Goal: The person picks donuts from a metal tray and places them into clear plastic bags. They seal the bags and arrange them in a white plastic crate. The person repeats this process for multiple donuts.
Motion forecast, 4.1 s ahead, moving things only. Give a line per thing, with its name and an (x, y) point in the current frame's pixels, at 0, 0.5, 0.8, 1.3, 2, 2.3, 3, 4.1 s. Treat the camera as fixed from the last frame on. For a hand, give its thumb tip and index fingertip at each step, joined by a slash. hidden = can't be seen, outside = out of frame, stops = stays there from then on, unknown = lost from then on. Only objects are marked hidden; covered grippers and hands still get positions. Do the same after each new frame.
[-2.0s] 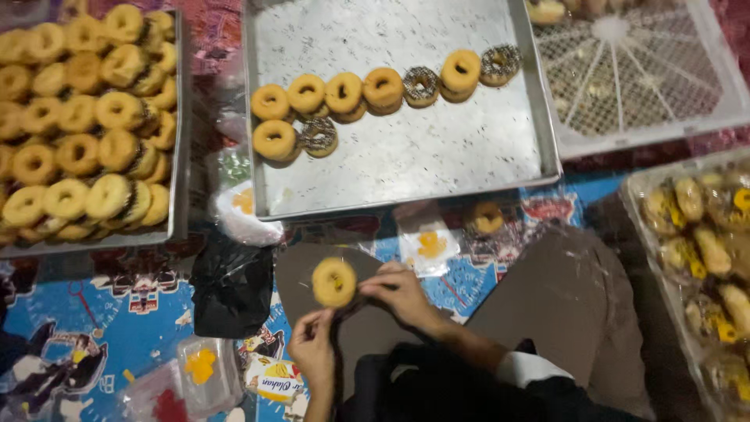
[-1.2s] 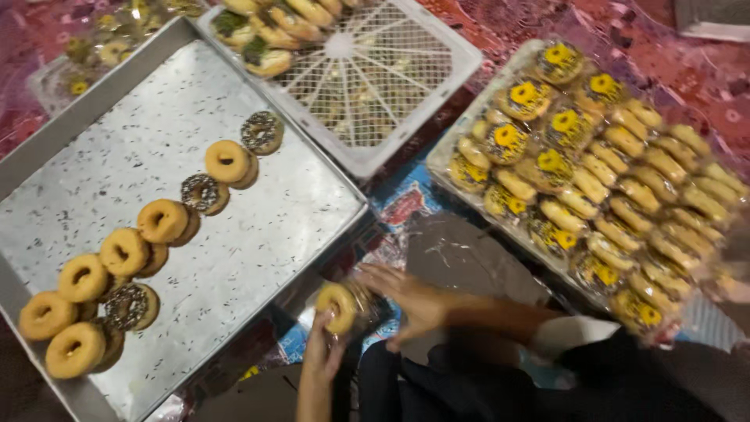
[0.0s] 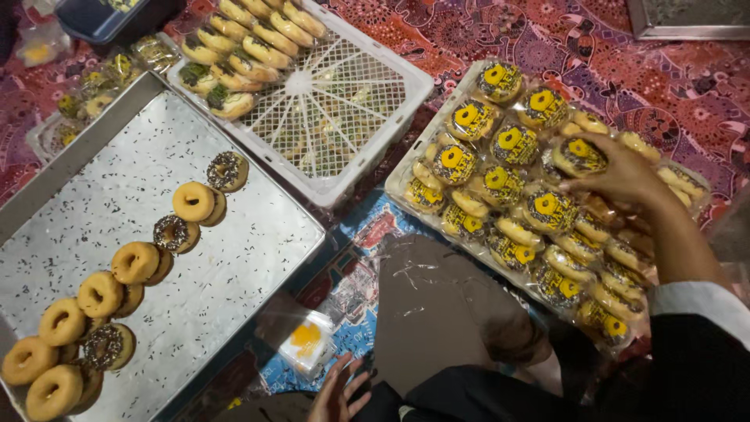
chocolate sprinkle donut: (227, 171) (227, 171) (227, 171) (227, 171) (275, 330) (267, 365) (334, 420) outside
clear plastic bag with yellow label: hidden hidden hidden (253, 393) (187, 391) (224, 393) outside outside
left hand: (333, 370)/(347, 358) (283, 392)/(281, 383) (298, 372)/(275, 368) (231, 397)/(253, 371) (159, 395)/(192, 359) (216, 385)/(217, 365) outside outside

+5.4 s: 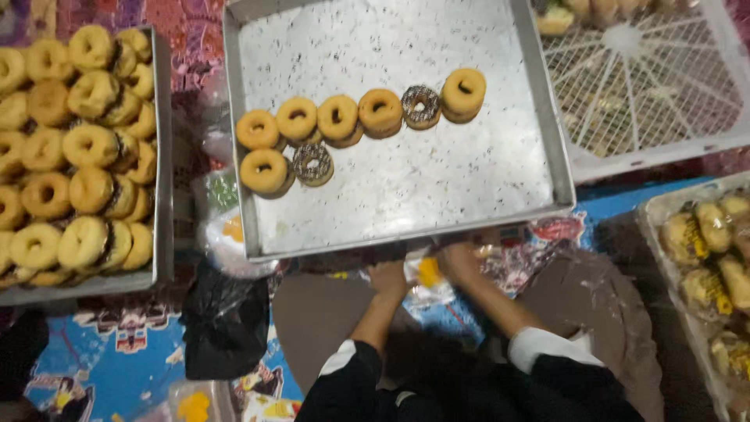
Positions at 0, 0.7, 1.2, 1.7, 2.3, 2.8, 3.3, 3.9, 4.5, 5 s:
golden donut with sprinkled side: (464, 89) (464, 89) (445, 262) (468, 298) (466, 292) (479, 301) (487, 387) (392, 335) (337, 328) (432, 266)
clear plastic bag with yellow label: (427, 270) (367, 269) (363, 220) (384, 230) (460, 259) (477, 298) (491, 388) (392, 338) (340, 334) (432, 266)
left hand: (422, 283)/(405, 261) (362, 252)/(376, 243) (374, 205)/(382, 200) (380, 213)/(387, 204) (461, 260)/(463, 234) (458, 305)/(468, 294) (490, 388)/(499, 380) (374, 357)/(376, 350) (334, 370)/(328, 372) (406, 324)/(403, 312)
right hand: (444, 246)/(448, 241) (449, 187)/(455, 174) (479, 249)/(464, 215) (497, 309)/(479, 265) (516, 297)/(501, 263) (497, 318)/(497, 304) (559, 278)/(552, 270) (411, 326)/(401, 326) (374, 338)/(370, 335) (449, 273)/(454, 261)

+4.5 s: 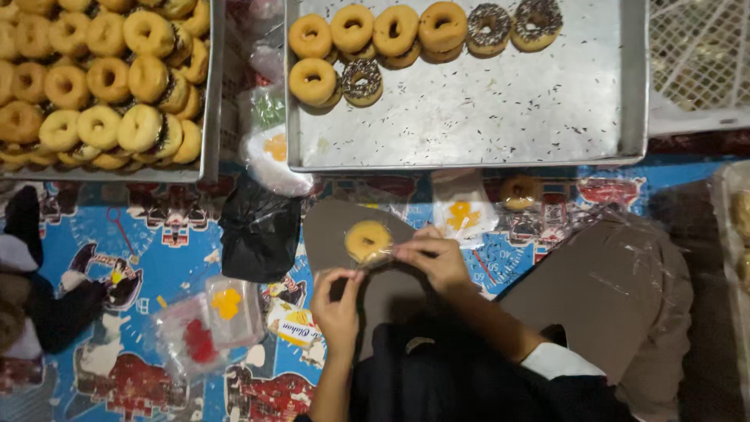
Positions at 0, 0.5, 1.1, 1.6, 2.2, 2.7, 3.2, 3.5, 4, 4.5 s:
golden donut with sprinkled side: (368, 241) (472, 203) (540, 184) stops
chocolate sprinkle donut: (536, 22) (536, 22) (536, 22) (536, 22) (553, 190) (493, 180) (530, 328) (523, 328) (432, 360) (439, 307)
clear plastic bag with yellow label: (370, 246) (472, 203) hidden hidden hidden hidden hidden hidden hidden hidden
clear plastic bag with yellow label: hidden hidden (461, 208) (409, 188) (496, 147) (508, 188) (544, 336) (537, 341) (439, 364) (443, 307)
left hand: (360, 278)/(353, 279) (434, 253)/(433, 242) (460, 211)/(440, 191) (384, 163)/(405, 151) (470, 132)/(495, 118) (512, 193)/(499, 169) (536, 305)/(544, 288) (536, 329)/(550, 320) (370, 302)/(416, 286) (424, 310)/(432, 290)
right hand: (403, 256)/(399, 253) (490, 211)/(497, 201) (462, 182)/(458, 174) (508, 135)/(522, 99) (559, 221)/(694, 163) (565, 238)/(617, 208) (591, 293)/(591, 269) (548, 336)/(536, 283) (443, 348)/(438, 319) (458, 279)/(443, 278)

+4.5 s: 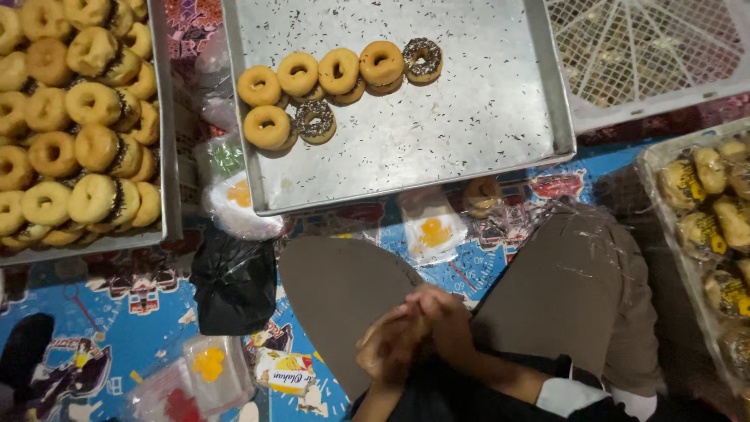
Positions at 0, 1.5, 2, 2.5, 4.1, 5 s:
chocolate sprinkle donut: hidden hidden (641, 351) outside hidden hidden
golden donut with sprinkled side: (482, 193) hidden (598, 332) outside hidden hidden
chocolate sprinkle donut: (415, 328) (463, 216) (565, 317) outside hidden hidden
clear plastic bag with yellow label: (415, 326) (471, 216) (579, 319) outside hidden hidden
left hand: (396, 331)/(401, 311) (459, 219)/(466, 207) (553, 304)/(577, 310) outside (434, 237)/(423, 214) (349, 229)/(371, 220)
right hand: (423, 296)/(411, 298) (526, 239)/(520, 233) (645, 352)/(592, 277) outside outside (428, 222)/(419, 224)

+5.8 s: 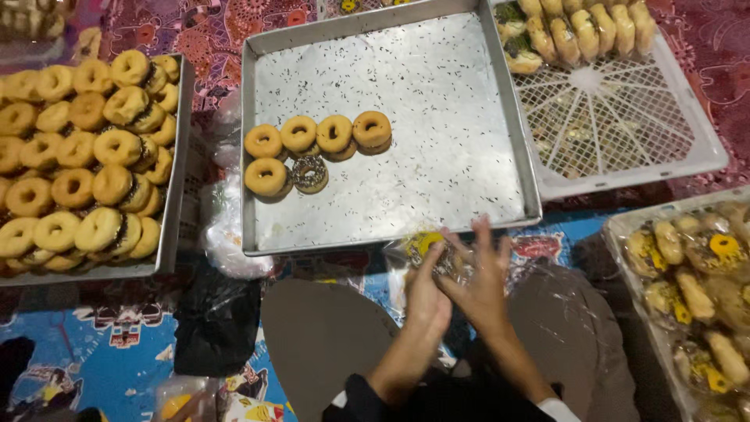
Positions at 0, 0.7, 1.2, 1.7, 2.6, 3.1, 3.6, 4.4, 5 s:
chocolate sprinkle donut: (443, 260) (458, 349) (424, 382) (331, 338) (463, 247) stops
golden donut with sprinkled side: (371, 129) (371, 129) (371, 129) (371, 129) (371, 129) (367, 130) (403, 274) (456, 349) (420, 378)
clear plastic bag with yellow label: (429, 251) (459, 350) (424, 381) (330, 340) (463, 247) stops
clear plastic bag with yellow label: hidden hidden hidden hidden (403, 282) (311, 273) (392, 241) (455, 346) (420, 373)
left hand: (427, 243)/(420, 232) (454, 321)/(467, 326) (385, 347)/(413, 327) (313, 359)/(313, 358) (400, 286)/(384, 267) (286, 261)/(308, 245) (376, 229)/(388, 214) (446, 323)/(451, 322) (391, 331)/(408, 325)
right hand: (439, 271)/(488, 216) (485, 339)/(476, 315) (418, 377)/(413, 362) (347, 335)/(352, 341) (399, 272)/(401, 268) (375, 139)/(367, 123) (419, 272)/(405, 255) (469, 326)/(457, 307) (421, 330)/(410, 332)

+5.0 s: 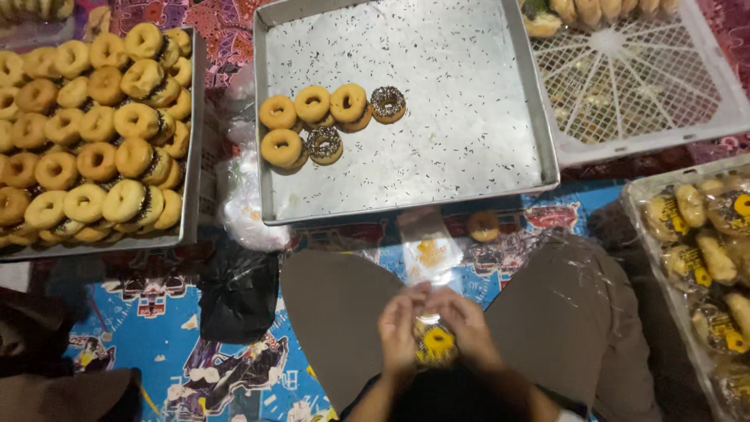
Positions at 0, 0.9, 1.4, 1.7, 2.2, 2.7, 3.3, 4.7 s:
golden donut with sprinkled side: (435, 342) (494, 225) stops
chocolate sprinkle donut: (388, 103) (388, 103) (388, 103) (388, 103) (437, 218) (435, 224) (485, 336) (340, 312)
clear plastic bag with yellow label: (435, 338) (494, 225) stops
clear plastic bag with yellow label: hidden (425, 239) (414, 250) (329, 238) (384, 202) (436, 226) (483, 330) (341, 314)
left hand: (407, 293)/(424, 289) (427, 255)/(406, 241) (411, 241)/(390, 226) (303, 222)/(323, 208) (358, 190)/(380, 178) (432, 221)/(435, 215) (469, 300)/(472, 291) unknown
right hand: (437, 297)/(426, 298) (439, 214)/(449, 206) (423, 247)/(417, 236) (392, 162)/(406, 107) (441, 235)/(501, 169) (478, 257)/(489, 226) (490, 312)/(486, 291) (368, 313)/(368, 305)

